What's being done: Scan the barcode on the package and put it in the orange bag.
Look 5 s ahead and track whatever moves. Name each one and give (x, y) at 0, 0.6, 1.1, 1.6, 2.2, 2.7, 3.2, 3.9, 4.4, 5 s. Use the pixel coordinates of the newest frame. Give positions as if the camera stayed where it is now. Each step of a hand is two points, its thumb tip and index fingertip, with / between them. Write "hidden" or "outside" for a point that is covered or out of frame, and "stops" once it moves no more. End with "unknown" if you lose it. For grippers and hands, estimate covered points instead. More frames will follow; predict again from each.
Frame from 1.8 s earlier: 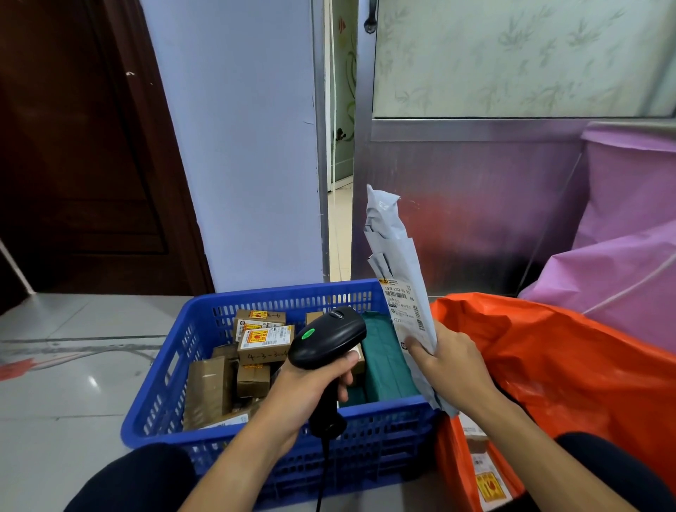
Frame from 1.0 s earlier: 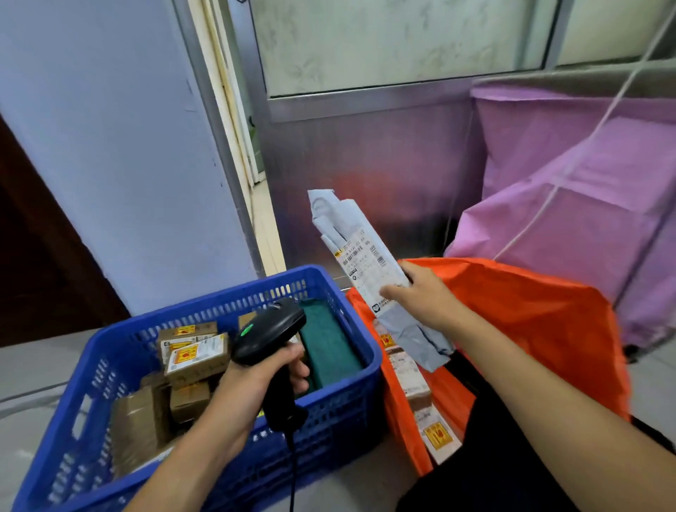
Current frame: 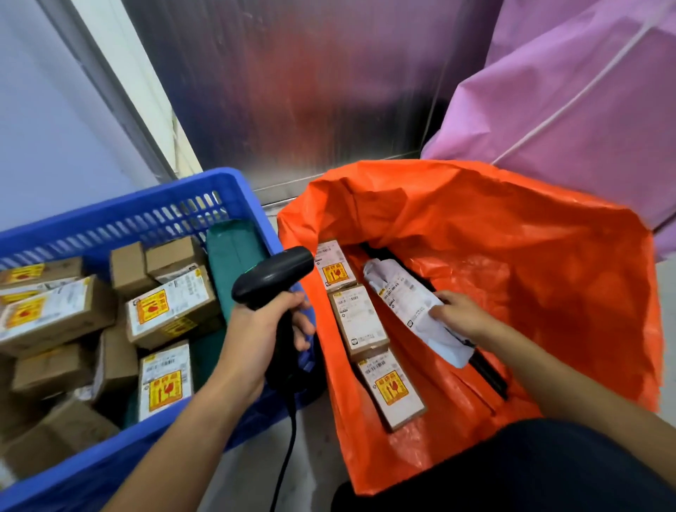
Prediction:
black barcode scanner: (274, 282) (272, 282) (255, 288) outside outside outside outside outside outside outside
long grey plastic mailer: (414, 310) (392, 305) (381, 353) stops
cardboard box with yellow fragile stickers: (171, 307) (171, 307) (171, 307) (171, 307) (171, 307) (152, 311) (164, 312) (145, 307) outside outside
left hand: (300, 295)/(307, 308) (298, 295)/(306, 313) (283, 310)/(286, 320) (22, 408)/(34, 402) outside outside outside outside outside outside
right hand: (436, 315)/(428, 306) (410, 314)/(413, 309) (400, 279)/(411, 287) (278, 263)/(287, 272) (189, 268)/(215, 284) (168, 301)/(170, 271) (171, 321)/(173, 268) (169, 329)/(152, 261) outside outside

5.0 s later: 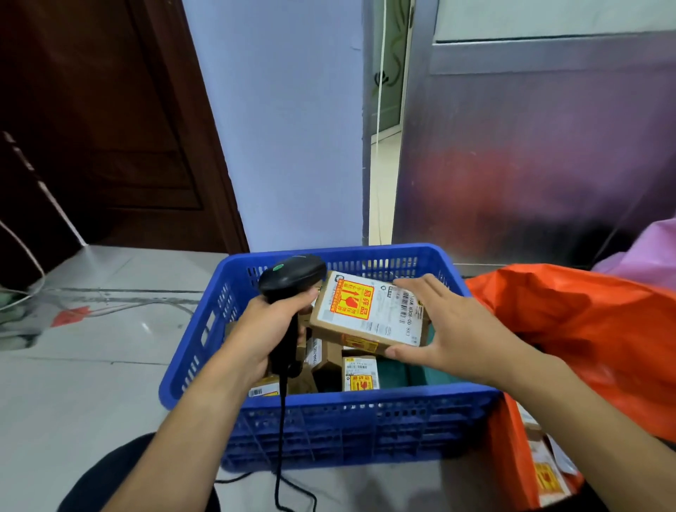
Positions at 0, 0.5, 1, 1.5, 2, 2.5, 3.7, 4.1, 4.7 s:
black barcode scanner: (290, 281) (300, 275) (288, 287) (318, 298) (352, 309) (341, 288) (345, 299) (342, 297) (364, 302)
cardboard box with yellow fragile stickers: (370, 314) (381, 293) (359, 288) (395, 266) (421, 261) (432, 265) (422, 273) (421, 274) (511, 287)
left hand: (316, 289)/(316, 300) (334, 275)/(332, 285) (324, 281)/(325, 290) (357, 304)/(357, 309) (380, 319)/(379, 320) (369, 301)/(369, 305) (375, 319)/(369, 310) (371, 316)/(366, 311) (394, 323)/(387, 324)
right hand: (385, 353)/(392, 277) (397, 335)/(402, 263) (390, 302)/(397, 298) (421, 258)/(426, 262) (407, 270)/(415, 258) (415, 276)/(439, 256) (411, 289)/(441, 262) (412, 289)/(442, 264) (514, 296)/(549, 251)

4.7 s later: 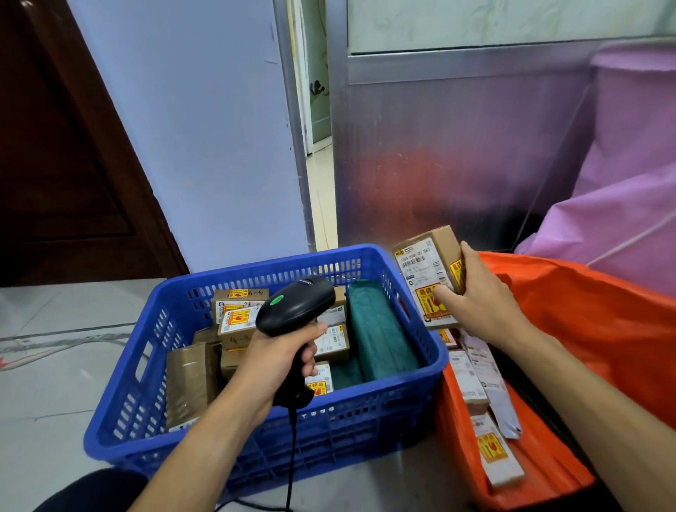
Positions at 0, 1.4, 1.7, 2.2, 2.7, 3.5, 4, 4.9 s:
black barcode scanner: (295, 310) (390, 324) (409, 337) (431, 350) (419, 343) (297, 288) (250, 289) (225, 267)
cardboard box with yellow fragile stickers: (432, 277) (506, 433) (505, 433) (500, 442) stops
left hand: (325, 327)/(320, 328) (412, 348)/(405, 356) (431, 364)/(424, 369) (449, 377)/(444, 383) (437, 369)/(432, 375) (324, 306)/(321, 311) (277, 305)/(279, 308) (251, 280)/(251, 285)
right hand: (433, 285)/(461, 240) (511, 409)/(522, 428) (513, 423)/(522, 432) (531, 454)/(522, 462) (512, 423)/(521, 431) (417, 311)/(419, 314) (365, 295)/(371, 299) (333, 301)/(331, 284)

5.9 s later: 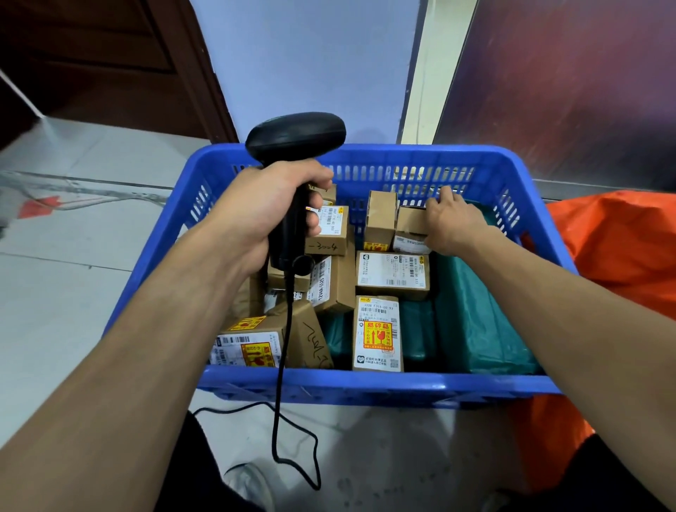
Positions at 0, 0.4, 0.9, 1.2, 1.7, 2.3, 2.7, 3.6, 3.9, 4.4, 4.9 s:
black barcode scanner: (296, 145) (293, 137) (286, 143) (296, 151) (317, 184) (310, 185) (256, 157) (344, 186) (347, 185) (383, 201) (407, 227)
cardboard box with white label: (413, 230) (420, 227) (448, 220) (478, 215) (493, 175) (479, 176) (427, 190) (479, 312) (479, 313) (607, 206) (606, 208)
left hand: (331, 172)/(332, 185) (330, 172)/(327, 183) (324, 186)/(324, 193) (345, 190)/(346, 198) (376, 201)/(363, 201) (386, 195)/(387, 203) (345, 167)/(344, 169) (436, 218)/(424, 219) (437, 221)/(424, 219) (447, 242)/(449, 247) (481, 265)/(467, 259)
right hand: (430, 236)/(434, 208) (437, 236)/(452, 205) (458, 241)/(499, 203) (523, 231)/(569, 206) (636, 181)/(577, 194) (648, 177)/(567, 195) (540, 264)/(499, 275) (484, 340)/(448, 294) (479, 351)/(451, 297) (587, 211)/(668, 190) (583, 219)/outside

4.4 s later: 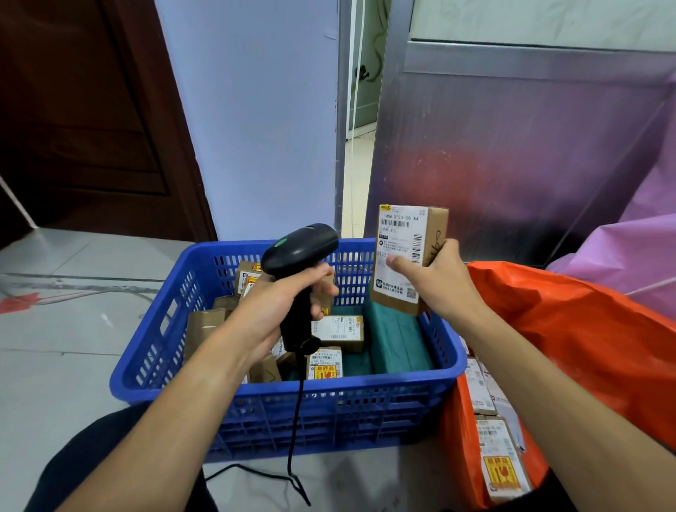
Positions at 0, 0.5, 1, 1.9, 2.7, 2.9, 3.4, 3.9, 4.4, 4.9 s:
black barcode scanner: (300, 254) (310, 264) (310, 265) (309, 266) (311, 262) (329, 261) (390, 278) (435, 303) (433, 323) (430, 324)
cardboard box with white label: (409, 258) (409, 259) (408, 261) (405, 261) (445, 265) (466, 276) (527, 316) (549, 362) (532, 393) (492, 363)
left hand: (326, 268)/(332, 275) (339, 276)/(339, 278) (340, 279)/(338, 278) (339, 282)/(335, 283) (343, 277)/(336, 284) (362, 278)/(353, 284) (420, 298)/(411, 300) (456, 326)/(448, 336) (455, 339)/(446, 353) (453, 335)/(443, 359)
right hand: (389, 257)/(425, 248) (389, 261)/(428, 249) (388, 265)/(425, 251) (387, 266)/(423, 251) (435, 263)/(464, 230) (467, 263)/(491, 236) (546, 281)/(561, 301) (551, 359)/(561, 368) (550, 394)/(548, 406) (525, 366)/(512, 381)

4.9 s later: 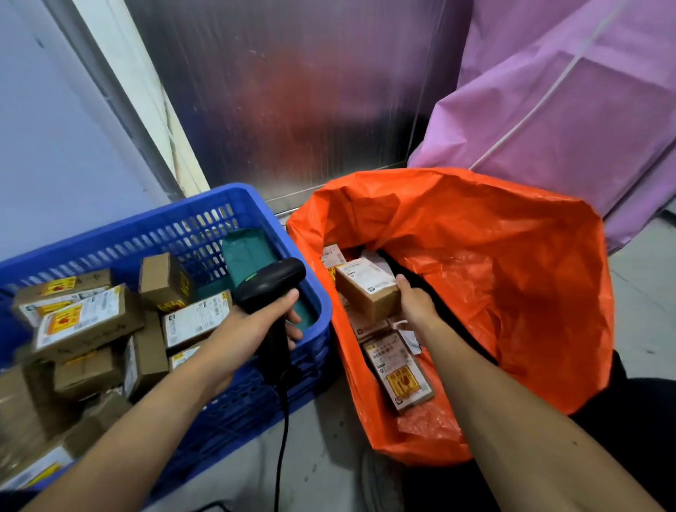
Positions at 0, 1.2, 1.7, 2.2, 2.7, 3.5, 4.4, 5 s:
black barcode scanner: (269, 289) (198, 260) outside outside outside outside outside outside
cardboard box with white label: (369, 287) (338, 269) (338, 269) (338, 269) (338, 269) hidden hidden hidden
cardboard box with fragile sticker and handwriting: (63, 449) (63, 449) (63, 449) (63, 449) (63, 449) (37, 467) (18, 415) outside
left hand: (297, 293)/(299, 321) (231, 262)/(239, 280) (2, 289)/(7, 295) outside outside outside outside outside
right hand: (399, 277)/(393, 295) (352, 239)/(352, 249) (291, 214)/(291, 220) (136, 277)/(153, 280) (27, 356)/(68, 352) (62, 444)/(85, 416) (44, 377)/(79, 358) (24, 247)/(56, 257)

